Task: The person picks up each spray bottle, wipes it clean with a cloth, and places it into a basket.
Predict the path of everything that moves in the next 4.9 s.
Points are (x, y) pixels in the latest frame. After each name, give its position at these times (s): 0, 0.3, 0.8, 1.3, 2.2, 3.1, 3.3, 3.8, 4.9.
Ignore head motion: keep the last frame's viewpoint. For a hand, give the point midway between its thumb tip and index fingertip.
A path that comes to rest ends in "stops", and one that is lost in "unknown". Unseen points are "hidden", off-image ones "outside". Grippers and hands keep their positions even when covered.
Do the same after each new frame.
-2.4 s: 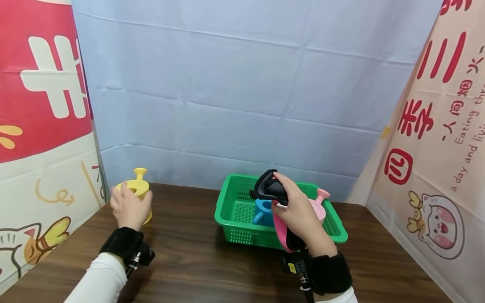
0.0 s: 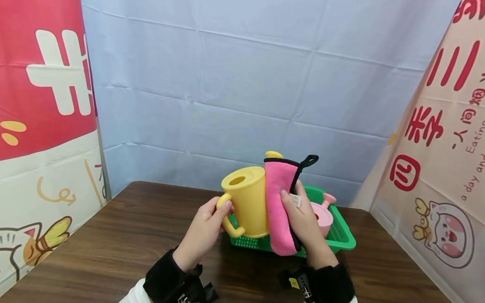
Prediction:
yellow toy watering can: (247, 201) (246, 199) (235, 193) (228, 171) (247, 199) (234, 184) (242, 193) (244, 192) (242, 187)
pink cloth with black trim: (282, 205) (283, 204) (261, 188) (241, 195) (277, 192) (251, 188) (274, 188) stops
left hand: (238, 206) (237, 205) (234, 200) (228, 196) (236, 208) (238, 202) (239, 207) (239, 208) (235, 214)
right hand: (286, 185) (288, 185) (266, 191) (242, 206) (281, 187) (257, 197) (277, 188) (280, 189) (279, 192)

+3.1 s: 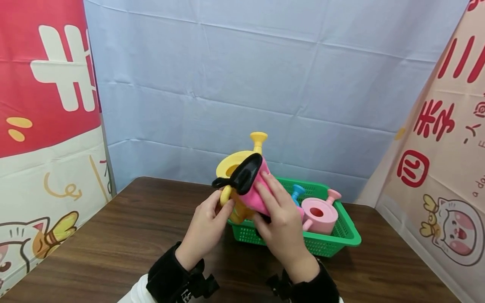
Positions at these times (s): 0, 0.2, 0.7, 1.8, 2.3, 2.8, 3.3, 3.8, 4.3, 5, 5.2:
yellow toy watering can: (237, 181) (245, 190) (247, 188) (245, 184) (255, 190) (239, 165) (241, 184) (253, 194) (243, 167) (250, 190) (247, 191)
pink cloth with black trim: (254, 185) (277, 185) (280, 183) (280, 186) (294, 185) (237, 196) (273, 187) (287, 190) (240, 196) (290, 187) (284, 183)
left hand: (241, 198) (242, 203) (242, 205) (238, 210) (243, 197) (235, 195) (237, 204) (241, 204) (235, 192) (244, 208) (242, 212)
right hand: (261, 194) (281, 185) (284, 185) (283, 189) (293, 187) (239, 204) (277, 187) (289, 185) (243, 206) (292, 185) (287, 189)

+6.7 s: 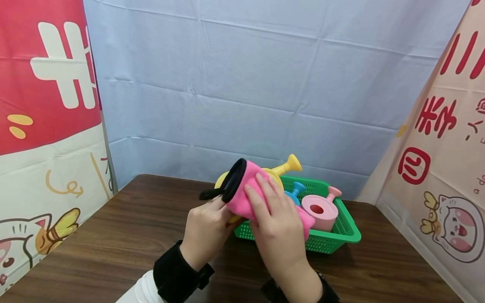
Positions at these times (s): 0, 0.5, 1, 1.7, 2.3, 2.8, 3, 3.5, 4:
yellow toy watering can: (261, 175) (252, 198) (262, 175) (251, 191) (243, 170) (251, 166) (250, 166) (249, 170) (250, 194)
pink cloth with black trim: (249, 192) (284, 176) (241, 199) (300, 193) (285, 185) (258, 202) (259, 200) (264, 198) (275, 196)
left hand: (246, 212) (249, 223) (236, 207) (239, 212) (238, 205) (241, 209) (241, 209) (242, 212) (250, 212)
right hand: (253, 200) (291, 180) (243, 210) (301, 183) (292, 190) (265, 207) (268, 206) (275, 203) (283, 198)

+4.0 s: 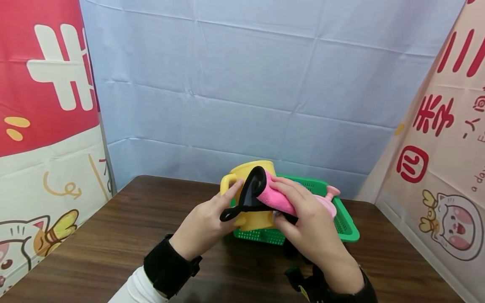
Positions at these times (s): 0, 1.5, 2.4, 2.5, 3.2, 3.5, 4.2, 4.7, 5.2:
yellow toy watering can: (247, 194) (253, 203) (248, 196) (248, 196) (256, 208) (259, 212) (265, 217) stops
pink cloth with black trim: (271, 195) (273, 188) (269, 191) (269, 191) (274, 189) (276, 187) (279, 186) stops
left hand: (247, 211) (241, 220) (242, 212) (243, 212) (243, 224) (245, 229) (249, 233) (252, 237) (254, 237)
right hand: (280, 197) (283, 189) (279, 194) (280, 193) (283, 191) (285, 189) (287, 188) stops

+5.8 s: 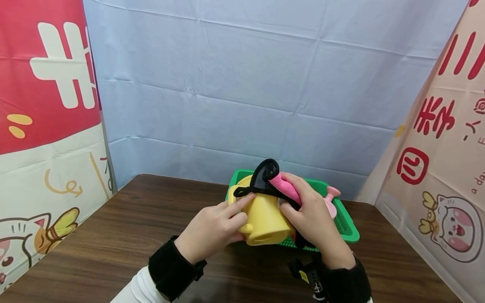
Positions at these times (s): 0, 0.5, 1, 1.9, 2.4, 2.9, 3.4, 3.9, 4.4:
yellow toy watering can: (262, 214) (262, 213) (258, 213) (254, 218) (268, 228) (266, 232) (261, 228) stops
pink cloth with black trim: (278, 186) (277, 186) (275, 188) (266, 195) (268, 189) (265, 199) (262, 201) (260, 203) (260, 208)
left hand: (250, 231) (249, 230) (244, 229) (247, 226) (252, 236) (255, 238) (258, 227) (254, 216) (254, 219)
right hand: (287, 188) (285, 189) (284, 191) (272, 198) (275, 191) (269, 202) (267, 205) (266, 208) (264, 213)

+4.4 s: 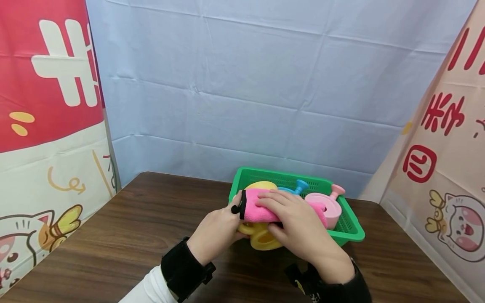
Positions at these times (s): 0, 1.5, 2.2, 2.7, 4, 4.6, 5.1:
yellow toy watering can: (263, 230) (275, 228) (267, 221) (262, 213) (230, 182) (248, 193) (245, 197)
pink cloth with black trim: (264, 207) (277, 191) (275, 195) (274, 188) (265, 190) (282, 178) (271, 182)
left hand: (257, 218) (257, 236) (254, 227) (253, 225) (246, 219) (245, 220) (248, 223)
right hand: (267, 213) (284, 191) (283, 198) (285, 192) (263, 198) (288, 183) (279, 188)

